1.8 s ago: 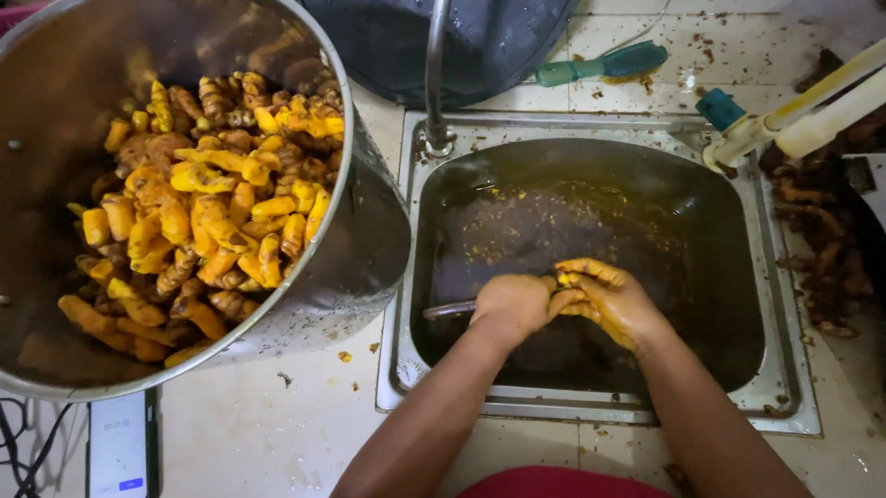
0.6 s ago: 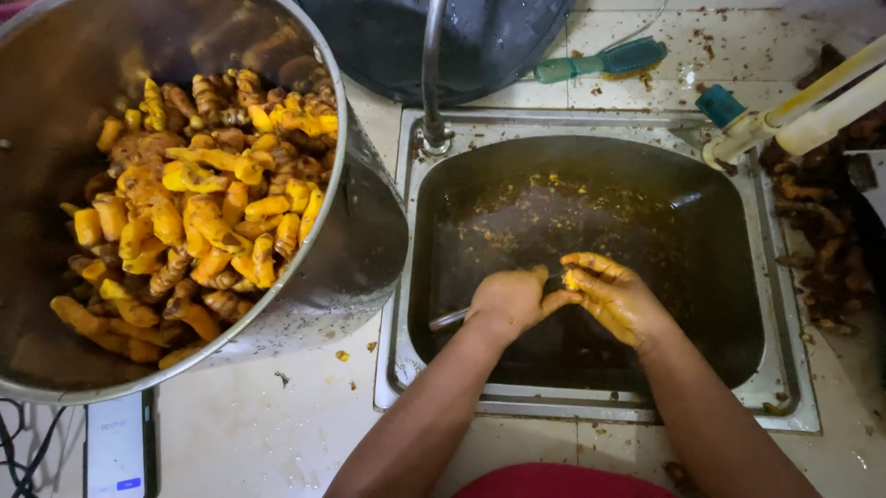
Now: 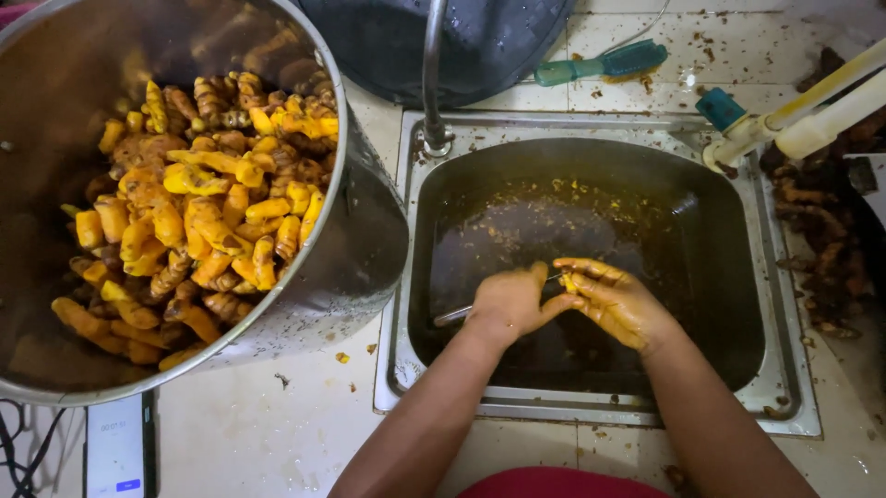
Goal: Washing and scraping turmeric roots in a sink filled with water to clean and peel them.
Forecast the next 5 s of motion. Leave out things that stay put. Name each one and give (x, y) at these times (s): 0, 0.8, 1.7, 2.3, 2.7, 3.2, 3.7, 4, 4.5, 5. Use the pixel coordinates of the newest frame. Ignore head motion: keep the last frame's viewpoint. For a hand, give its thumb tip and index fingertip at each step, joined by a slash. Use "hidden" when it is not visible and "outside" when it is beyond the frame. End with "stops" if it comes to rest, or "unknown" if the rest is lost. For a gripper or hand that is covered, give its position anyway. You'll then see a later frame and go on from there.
left hand: (575, 301)/(539, 285) (571, 302)/(546, 297) (578, 308)/(548, 299) (580, 307)/(547, 299) (571, 302)/(544, 289) (575, 306)/(541, 290) (574, 304)/(538, 283) (580, 308)/(538, 280) (576, 310)/(540, 295) (576, 306)/(549, 301)

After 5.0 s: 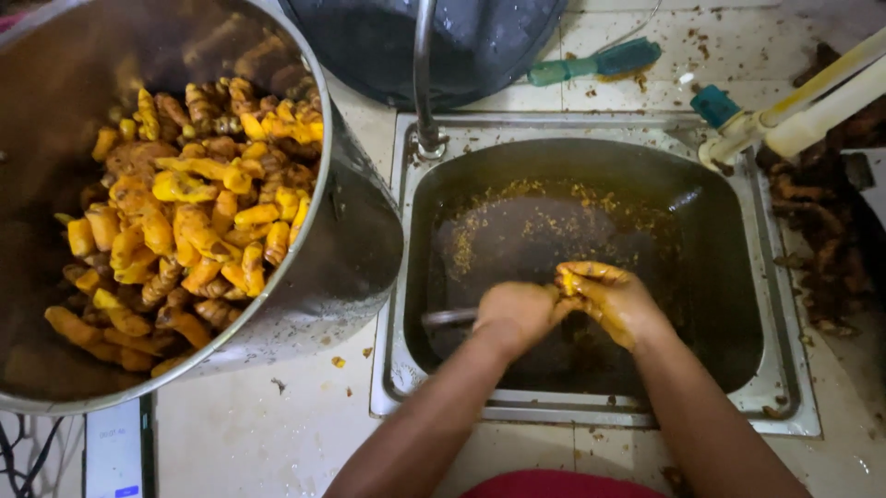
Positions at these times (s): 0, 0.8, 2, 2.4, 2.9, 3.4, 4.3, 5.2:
small metal knife: (454, 317) (451, 315) (545, 260) (451, 325) (449, 325) (452, 319) (455, 317) (519, 269)
left hand: (573, 304)/(546, 300) (527, 283)/(515, 280) (560, 278)/(538, 269) (558, 276)/(541, 273) (556, 282)/(540, 277) (557, 279)/(535, 277) (561, 281)/(538, 275) (515, 285)/(511, 280)
right hand: (572, 282)/(565, 268) (588, 295)/(576, 287) (574, 269)/(565, 254) (570, 274)/(562, 259) (568, 277)/(559, 264) (571, 273)/(564, 259) (577, 272)/(564, 260) (572, 287)/(570, 279)

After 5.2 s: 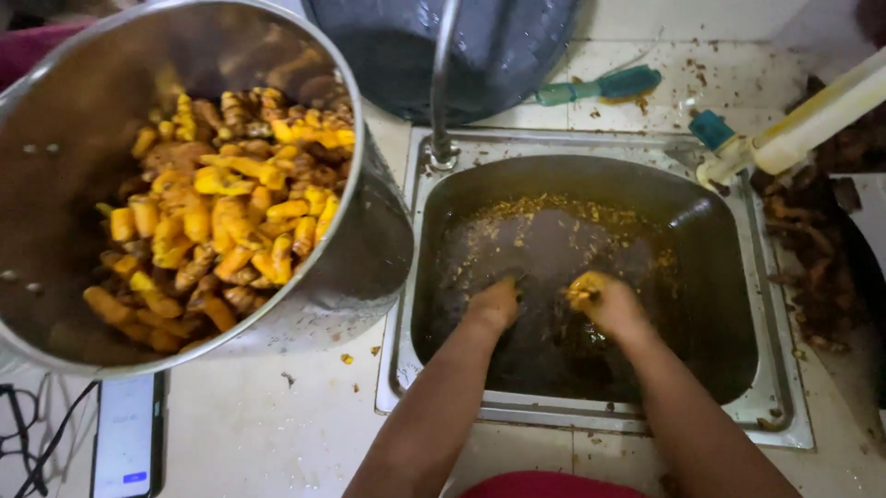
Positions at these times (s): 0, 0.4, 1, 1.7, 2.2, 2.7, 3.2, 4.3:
small metal knife: (518, 279) (545, 261) (517, 243) (484, 222) (504, 223) (507, 237) stops
small yellow turmeric piece: (579, 290) (565, 278) (534, 189) hidden hidden hidden hidden hidden
left hand: (514, 295)/(510, 291) (553, 273)/(541, 278) (529, 260)/(520, 261) (497, 237)/(481, 232) (513, 244)/(496, 237) (512, 255)/(499, 248) (510, 261)/(499, 258) (506, 258)/(497, 260)
right hand: (569, 300)/(568, 292) (558, 290)/(564, 277) (547, 197)/(538, 190) (569, 230)/(571, 212) (521, 329)/(524, 310) (553, 304)/(553, 290) (551, 316)/(539, 300) (580, 301)/(585, 278)

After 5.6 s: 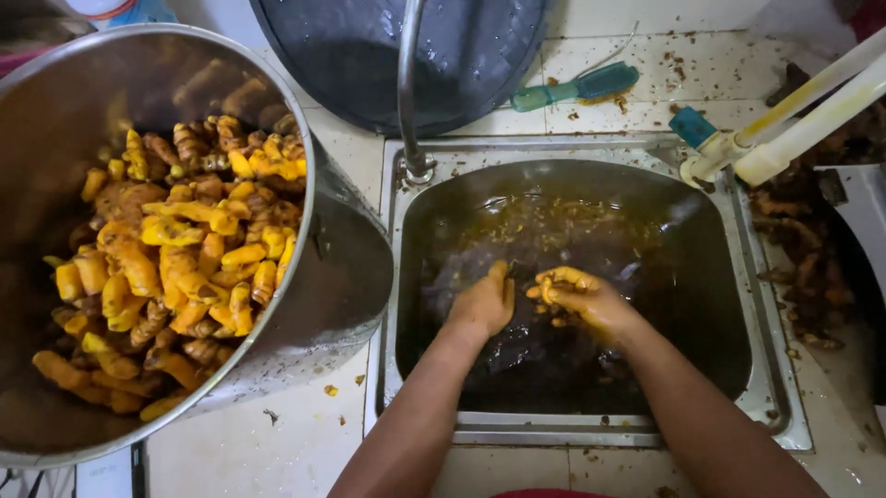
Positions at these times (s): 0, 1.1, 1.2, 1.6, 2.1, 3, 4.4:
small metal knife: (511, 268) (443, 331) (443, 338) (447, 338) (538, 277) hidden hidden
handful of brown turmeric roots: (556, 302) (562, 307) (566, 307) (565, 307) (557, 301) (578, 330) hidden
left hand: (511, 280)/(505, 270) (548, 306)/(529, 298) (547, 304)/(521, 294) (554, 305)/(528, 294) (545, 291)/(528, 272) (483, 351)/(467, 348) (584, 340)/(570, 315)
right hand: (548, 293)/(538, 276) (554, 283)/(545, 278) (556, 283)/(547, 274) (557, 284)/(550, 275) (553, 273)/(546, 270) (616, 295)/(573, 290) (575, 313)/(565, 284)

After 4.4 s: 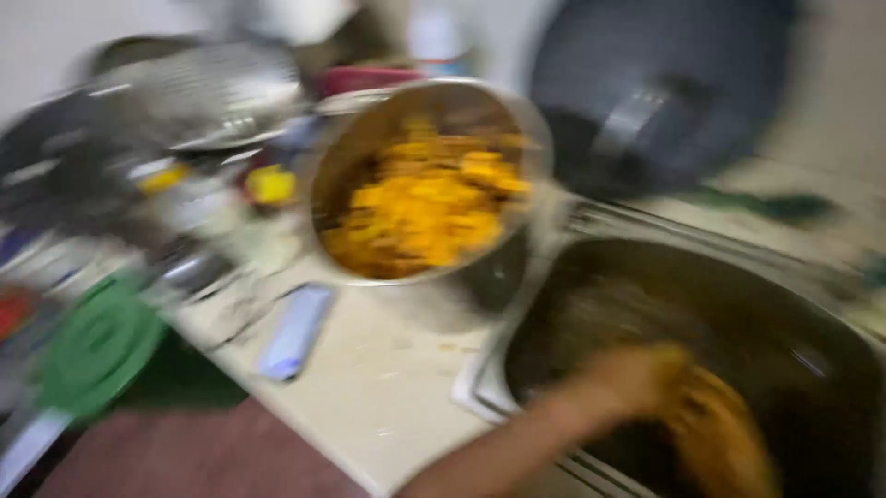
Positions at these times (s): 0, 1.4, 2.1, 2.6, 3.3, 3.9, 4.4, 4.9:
left hand: (690, 412)/(685, 388) (676, 418)/(657, 396) (663, 415)/(647, 400) (676, 420)/(650, 394) (671, 431)/(649, 389) (668, 428)/(652, 412) (665, 428)/(648, 416) (680, 429)/(650, 396)
right hand: (690, 416)/(692, 384) (688, 403)/(680, 387) (680, 407)/(671, 389) (680, 409)/(669, 394) (682, 410)/(672, 390) stops

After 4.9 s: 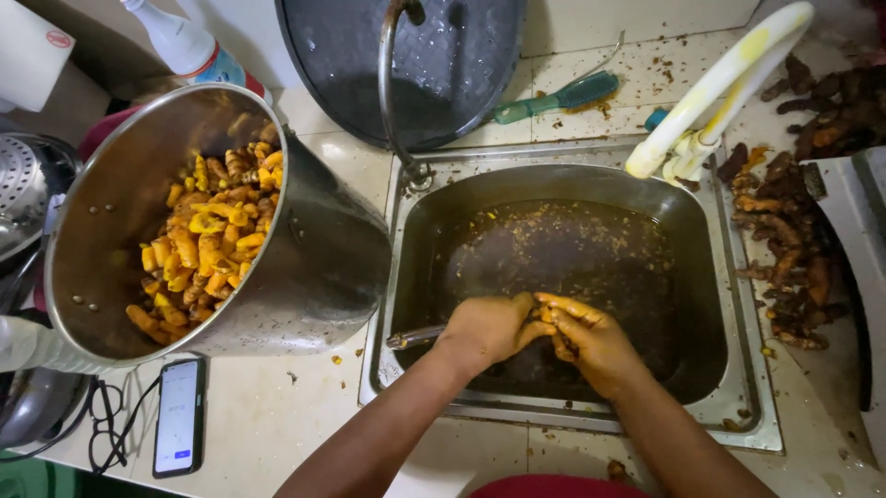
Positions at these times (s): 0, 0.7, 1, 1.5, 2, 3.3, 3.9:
small metal knife: (421, 336) (423, 339) (425, 340) (380, 377) hidden (527, 310) (414, 359)
slender orange-brown turmeric root: hidden hidden hidden (532, 308) (231, 266) hidden hidden
left hand: (549, 332)/(521, 314) (546, 336)/(520, 320) (544, 327)/(527, 319) (503, 323)/(493, 313) (243, 268)/(227, 243) (547, 318)/(537, 309) (546, 321)/(522, 314)
right hand: (552, 315)/(542, 296) (560, 313)/(550, 300) (559, 317)/(551, 305) (570, 309)/(548, 297) (579, 291)/(540, 295) (554, 315)/(544, 300) (559, 312)/(545, 303)

